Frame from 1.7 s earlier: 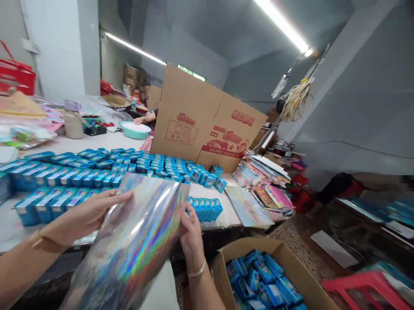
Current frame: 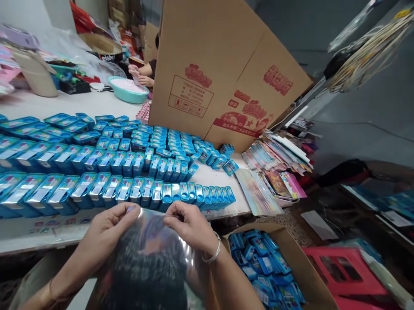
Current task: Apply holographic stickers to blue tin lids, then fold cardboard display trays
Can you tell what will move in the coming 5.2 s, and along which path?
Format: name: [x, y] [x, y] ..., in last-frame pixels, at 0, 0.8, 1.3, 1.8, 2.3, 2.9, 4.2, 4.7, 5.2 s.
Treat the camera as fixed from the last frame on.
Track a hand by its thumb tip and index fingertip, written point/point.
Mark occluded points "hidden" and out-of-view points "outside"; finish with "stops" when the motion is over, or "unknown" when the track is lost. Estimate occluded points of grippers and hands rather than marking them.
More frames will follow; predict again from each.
holographic sticker sheet: [152, 263] [154, 279] [149, 287] [138, 277] [146, 278] [149, 275] [183, 242] [179, 252] [189, 257]
holographic sticker strip: hidden hidden hidden [155, 212] [155, 211] [145, 222] [168, 198] stops
left hand: [144, 211]/[145, 216] [152, 215]/[152, 216] unknown
right hand: [164, 218]/[165, 221] [154, 216]/[152, 215] [153, 214]/[151, 218] [156, 204]/[159, 209] [163, 196]/[166, 199] [144, 210]/[148, 214] [167, 190]/[168, 190] [177, 189]/[174, 184] [194, 224]/[191, 214]

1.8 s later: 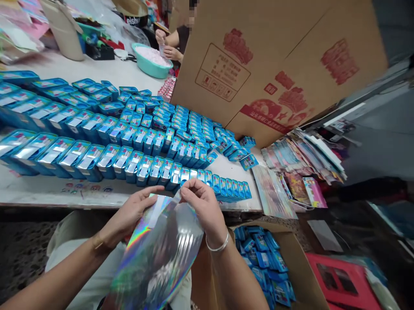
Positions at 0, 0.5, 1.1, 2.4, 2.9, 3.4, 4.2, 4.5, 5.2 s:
holographic sticker sheet: [158, 254] [166, 257] [167, 254] [198, 227] [194, 236] [204, 244] [207, 243] [205, 238] [204, 233]
holographic sticker strip: [178, 195] [177, 194] [165, 203] [185, 182] stops
holographic sticker strip: hidden hidden hidden hidden hidden hidden [212, 206] [206, 195] [194, 181]
left hand: [164, 197]/[166, 189] [163, 204]/[169, 204] [145, 195]/[170, 219] [190, 187]/[192, 203] [195, 199]/[194, 196] [208, 207]/[207, 202] [198, 205]/[203, 211] [205, 203]/[202, 215] [195, 190]/[194, 199]
right hand: [181, 188]/[182, 193] [189, 182]/[189, 185] [168, 192]/[170, 196] [185, 174]/[187, 175] [199, 175]/[196, 170] [211, 213]/[210, 203] [215, 201]/[213, 206] [206, 186]/[207, 190] [193, 174]/[193, 171]

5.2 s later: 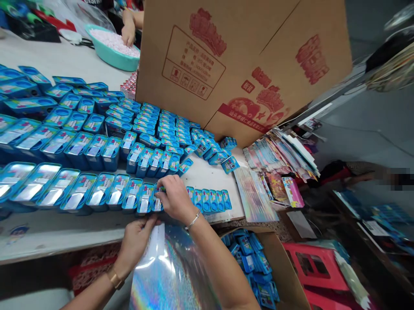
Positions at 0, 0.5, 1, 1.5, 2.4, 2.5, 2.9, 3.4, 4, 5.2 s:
holographic sticker sheet: [169, 274] [155, 297] [174, 309] [167, 288] [178, 271] [179, 275] [164, 294] [177, 300] [182, 285] [179, 277]
holographic sticker strip: hidden hidden hidden [189, 232] [169, 202] stops
holographic sticker strip: hidden hidden hidden hidden hidden hidden hidden hidden [197, 230] [180, 198]
left hand: [160, 213]/[162, 223] [168, 243]/[167, 218] [180, 250]/[182, 243] [175, 237]/[181, 245] [171, 211]/[169, 220] [173, 214]/[170, 222] [181, 238]/[179, 215] [192, 246]/[189, 225] [195, 238]/[195, 236] [189, 228]/[187, 229]
right hand: [156, 193]/[156, 190] [180, 232]/[176, 226] [195, 256]/[189, 255] [193, 223]/[194, 231] [169, 190]/[168, 186] [170, 188]/[167, 182] [193, 238]/[189, 230] [204, 251]/[200, 250] [200, 216]/[201, 222] [199, 200]/[196, 191]

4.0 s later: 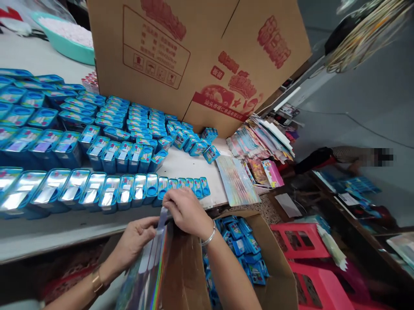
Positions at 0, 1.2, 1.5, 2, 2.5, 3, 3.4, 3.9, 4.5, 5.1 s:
holographic sticker sheet: [146, 272] [144, 265] [135, 285] [150, 284] [164, 267] [170, 245] [169, 249] [140, 279] [156, 273] [174, 251]
holographic sticker strip: [163, 217] [151, 190] stops
holographic sticker strip: hidden hidden hidden hidden [179, 218] [162, 198] [162, 194] stops
left hand: [160, 224]/[166, 224] [156, 216]/[158, 218] [155, 241]/[156, 242] [164, 241]/[170, 236] [174, 233]/[180, 222] [167, 203]/[165, 218] [167, 200]/[166, 213] [154, 237]/[165, 226] [164, 232]/[168, 221] [185, 231]/[188, 213]
right hand: [165, 202]/[166, 208] [164, 187]/[161, 179] [169, 242]/[167, 227] [186, 241]/[182, 244] [179, 201]/[181, 206] [165, 184]/[164, 185] [161, 182]/[159, 179] [174, 240]/[173, 224] [196, 241]/[190, 242] [193, 197]/[195, 201]

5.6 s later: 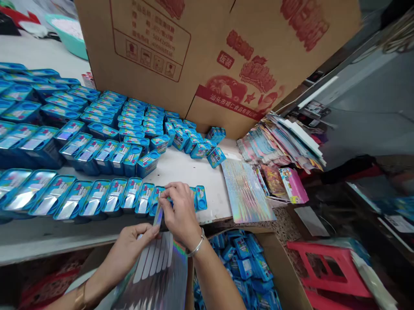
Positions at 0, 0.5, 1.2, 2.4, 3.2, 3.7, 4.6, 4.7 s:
holographic sticker sheet: [155, 277] [152, 277] outside outside [155, 284] [161, 265] outside outside
holographic sticker strip: [158, 215] [156, 209] stops
holographic sticker strip: hidden hidden hidden hidden [169, 221] [170, 207] stops
left hand: [162, 226]/[156, 244] [158, 219]/[159, 223] outside/[140, 261] [122, 261]/[135, 242] [174, 228]/[174, 240] [173, 217]/[177, 228] [156, 271]/[171, 259] [153, 274]/[170, 263]
right hand: [162, 199]/[161, 201] [159, 193]/[158, 189] [120, 285]/[111, 280] outside [175, 208]/[177, 213] [171, 195]/[172, 196] [175, 267]/[177, 245] [171, 282]/[173, 261]

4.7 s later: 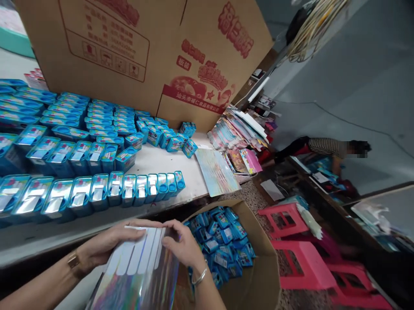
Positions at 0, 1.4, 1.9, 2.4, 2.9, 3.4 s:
holographic sticker sheet: [136, 272] [152, 260] [165, 245] [168, 231] [172, 237] [168, 250]
holographic sticker strip: hidden hidden [168, 207] [163, 191] [163, 187] [163, 185]
left hand: [146, 231]/[159, 227] [161, 215]/[165, 209] [165, 206]/[173, 216] [168, 194]/[171, 204] [167, 193]/[169, 202] [175, 216]/[181, 217]
right hand: [162, 239]/[162, 227] [180, 220]/[175, 226] [169, 193]/[170, 198] [163, 179]/[161, 180] [161, 175]/[156, 169] [181, 218]/[176, 214]

